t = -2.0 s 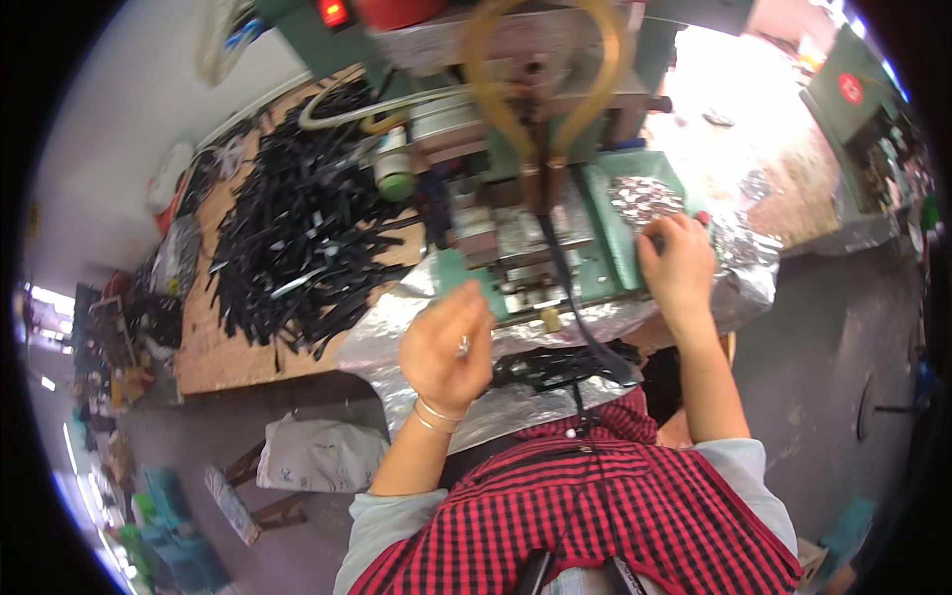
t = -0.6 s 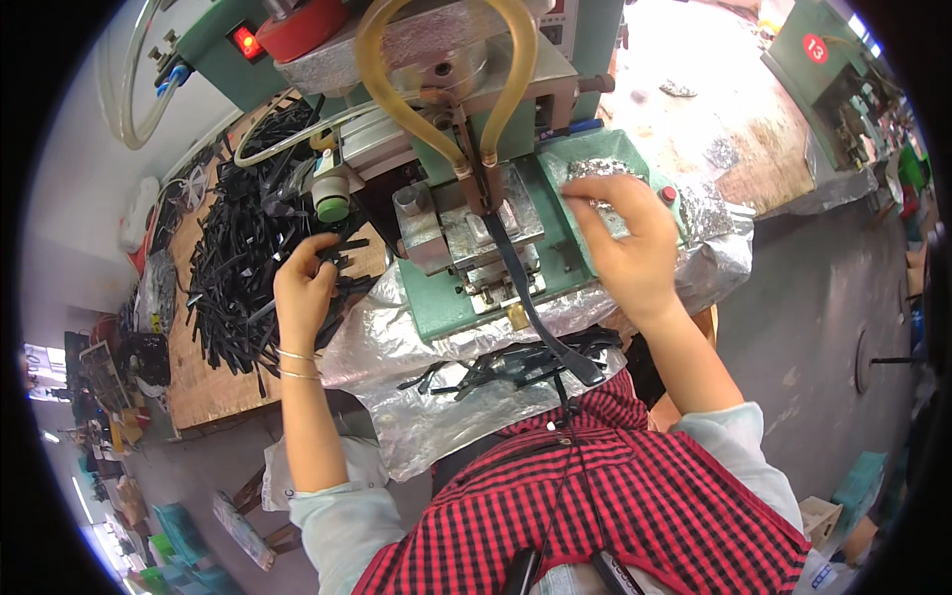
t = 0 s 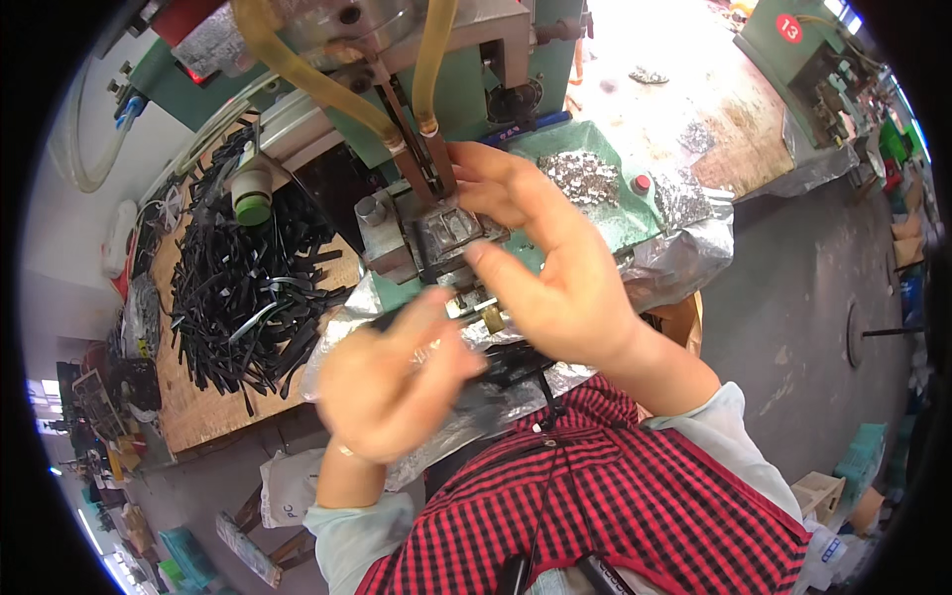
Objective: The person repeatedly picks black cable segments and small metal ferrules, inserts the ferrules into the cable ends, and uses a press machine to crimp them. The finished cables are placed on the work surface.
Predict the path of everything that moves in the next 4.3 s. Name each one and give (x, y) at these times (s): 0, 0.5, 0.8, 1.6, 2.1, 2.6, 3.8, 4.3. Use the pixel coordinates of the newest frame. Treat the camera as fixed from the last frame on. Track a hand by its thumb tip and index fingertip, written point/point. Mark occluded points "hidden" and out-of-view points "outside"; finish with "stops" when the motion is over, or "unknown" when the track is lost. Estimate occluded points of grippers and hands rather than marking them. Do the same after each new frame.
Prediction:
black plastic strip: (396, 315) (492, 301) (489, 299) (488, 307) (488, 307) (488, 307) hidden hidden
black plastic strip: hidden hidden hidden hidden (287, 245) (222, 317) (510, 296) (510, 296)
left hand: (454, 344)/(443, 327) (521, 321)/(511, 316) (519, 329)/(520, 313) (315, 253)/(311, 244) (287, 263)/(286, 238) (235, 288)/(248, 272) (410, 358)/(407, 343) (273, 282)/(275, 274)
right hand: (479, 246)/(465, 151) (616, 190)/(609, 178) (591, 207)/(600, 206) (628, 212)/(626, 200) (563, 221)/(550, 207) (454, 211)/(474, 145) (601, 206)/(611, 206) (586, 194)/(586, 182)

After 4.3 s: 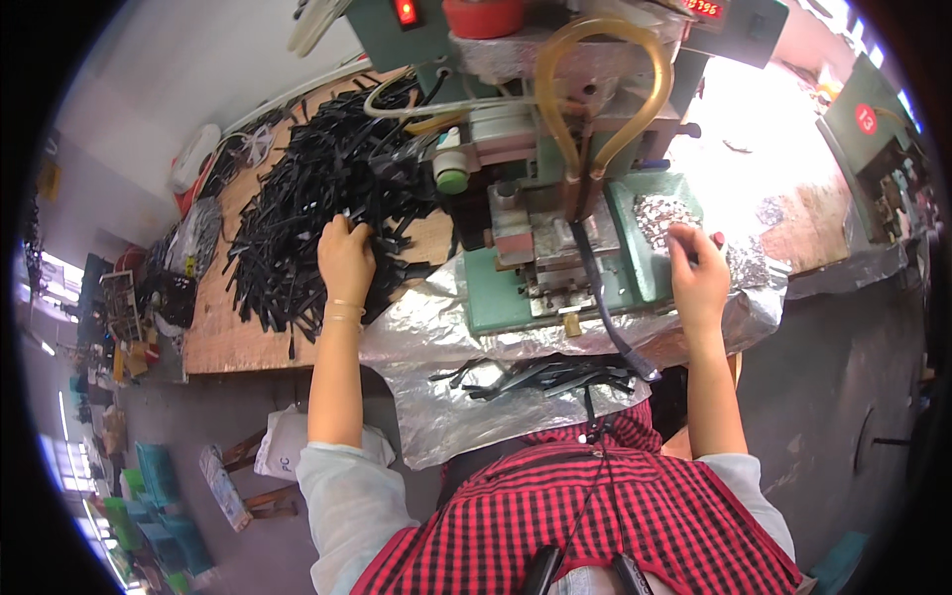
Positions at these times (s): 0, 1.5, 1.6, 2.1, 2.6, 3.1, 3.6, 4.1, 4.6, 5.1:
black plastic strip: hidden (594, 305) (590, 308) (587, 311) (587, 311) (587, 311) (588, 313) (577, 358) (573, 339) (569, 342)
left hand: (360, 238)/(365, 231) (605, 316)/(608, 315) (603, 320)/(605, 318) (531, 343)/(537, 326) (490, 292)/(491, 280) (494, 303)/(501, 298) (591, 286)/(612, 324) (589, 371)/(594, 379) (554, 336)/(557, 306) (550, 330)/(549, 310)
right hand: (675, 241)/(677, 230) (704, 218)/(719, 190) (694, 241)/(701, 219) (655, 251)/(662, 250) (688, 255)/(688, 246) (638, 226)/(637, 214) (585, 221)/(604, 178) (571, 334)/(580, 325) (568, 347)/(581, 338) (563, 346)/(577, 341)

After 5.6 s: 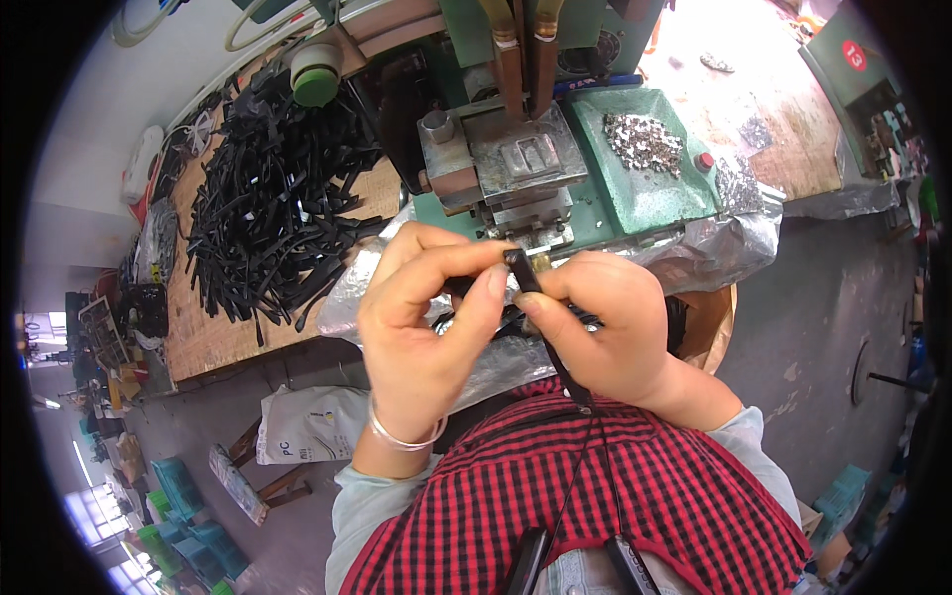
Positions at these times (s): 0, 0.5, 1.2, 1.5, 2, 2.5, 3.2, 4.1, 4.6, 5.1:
black plastic strip: (547, 330) (580, 338) hidden hidden hidden hidden hidden hidden hidden hidden
black plastic strip: hidden hidden (288, 218) (553, 270) (565, 243) (567, 248) (567, 248) (567, 248) hidden hidden
black plastic strip: hidden hidden hidden hidden hidden hidden hidden (336, 198) (566, 245) (564, 255)
left hand: (488, 273)/(481, 247) (311, 225)/(318, 214) (321, 204)/(309, 184) (563, 243)/(608, 249) (557, 207)/(611, 214) (356, 247)/(352, 227) (290, 279)/(280, 282) (333, 195)/(341, 196) (569, 239)/(570, 233) (554, 243)/(567, 224)
right hand: (519, 302)/(532, 298) (560, 293)/(543, 313) (676, 172)/(670, 153) (660, 186)/(665, 178) (688, 133)/(691, 125) (674, 169)/(673, 159) (664, 169)/(661, 157) (536, 141)/(557, 86) (647, 127)/(661, 73) (664, 181)/(671, 179)

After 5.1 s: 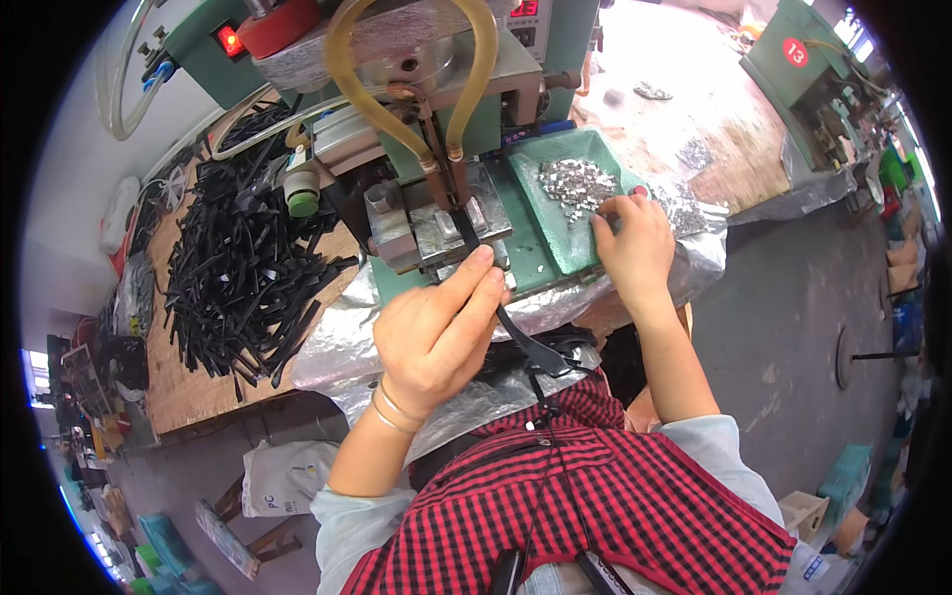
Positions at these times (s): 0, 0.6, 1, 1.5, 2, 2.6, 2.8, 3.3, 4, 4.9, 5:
black plastic strip: hidden hidden (287, 272) (327, 269) (488, 295) (491, 297) (491, 299) (491, 299) (491, 299) hidden hidden
black plastic strip: hidden hidden hidden hidden hidden hidden hidden hidden (295, 247) (499, 294) (494, 293)
left hand: (493, 291)/(499, 275) (271, 282)/(271, 276) (277, 257)/(272, 248) (318, 262)/(320, 267) (504, 315)/(498, 303) (504, 309)/(505, 296) (467, 356)/(466, 342) (274, 258)/(286, 244) (299, 249)/(305, 245) (503, 297)/(506, 298) (496, 298)/(503, 296)
right hand: (602, 218)/(609, 215) (593, 192)/(593, 184) (655, 236)/(655, 225) (475, 203)/(486, 173) (500, 207)/(504, 135) (579, 230)/(588, 226) (586, 224)/(593, 222) (578, 203)/(579, 191) (497, 204)/(499, 181) (605, 185)/(614, 158) (582, 221)/(586, 213)

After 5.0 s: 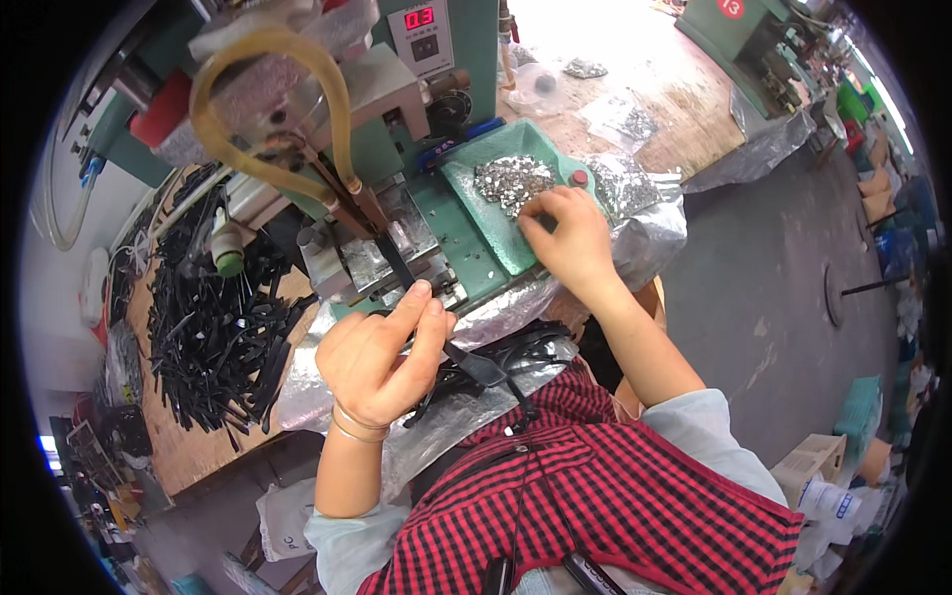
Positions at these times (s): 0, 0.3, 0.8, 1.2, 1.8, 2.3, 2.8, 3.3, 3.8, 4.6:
black plastic strip: hidden hidden hidden (259, 308) (303, 357) (432, 309) stops
left hand: (441, 310)/(444, 308) (261, 359)/(253, 347) (247, 316)/(237, 309) (247, 302)/(244, 299) (277, 331)/(313, 330) (410, 267)/(449, 281) (405, 269)/(454, 277) (321, 358)/(327, 347) (273, 356)/(270, 344) (188, 342)/(242, 306)
right hand: (528, 216)/(531, 207) (503, 220)/(507, 216) (492, 203)/(492, 192) (564, 214)/(562, 203) (401, 223)/(409, 174) (505, 171)/(509, 126) outside outside (530, 208)/(532, 198) (421, 216)/(421, 190)

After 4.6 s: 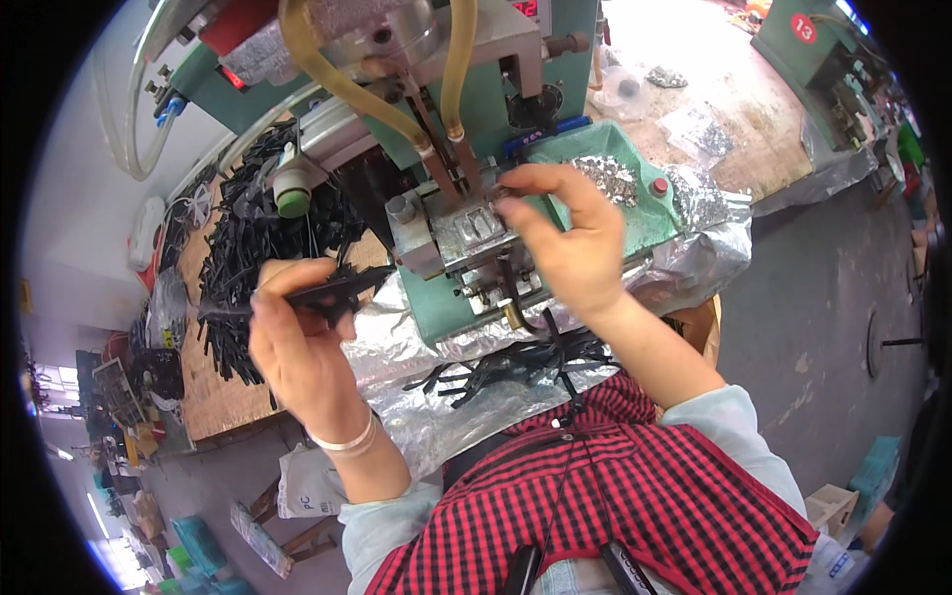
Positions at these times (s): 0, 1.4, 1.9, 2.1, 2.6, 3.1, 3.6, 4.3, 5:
black plastic strip: (295, 297) (517, 298) (517, 298) (517, 298) (517, 298) (517, 298) hidden hidden hidden
black plastic strip: hidden hidden hidden (288, 336) (332, 274) (402, 281) (509, 292) (515, 294) (517, 298)
left hand: (259, 297)/(320, 269) (421, 344)/(418, 329) (309, 371)/(309, 364) (290, 349)/(290, 329) (320, 267)/(333, 268) (359, 322)/(358, 314) (528, 307)/(524, 299) (535, 311)/(531, 299) (326, 328)/(326, 315)
right hand: (510, 204)/(513, 178) (606, 210)/(607, 204) (593, 190)/(590, 178) (603, 194)/(602, 184) (563, 216)/(563, 196) (486, 235)/(496, 159) (646, 160)/(656, 123) (616, 219)/(622, 215) (618, 217)/(615, 206)

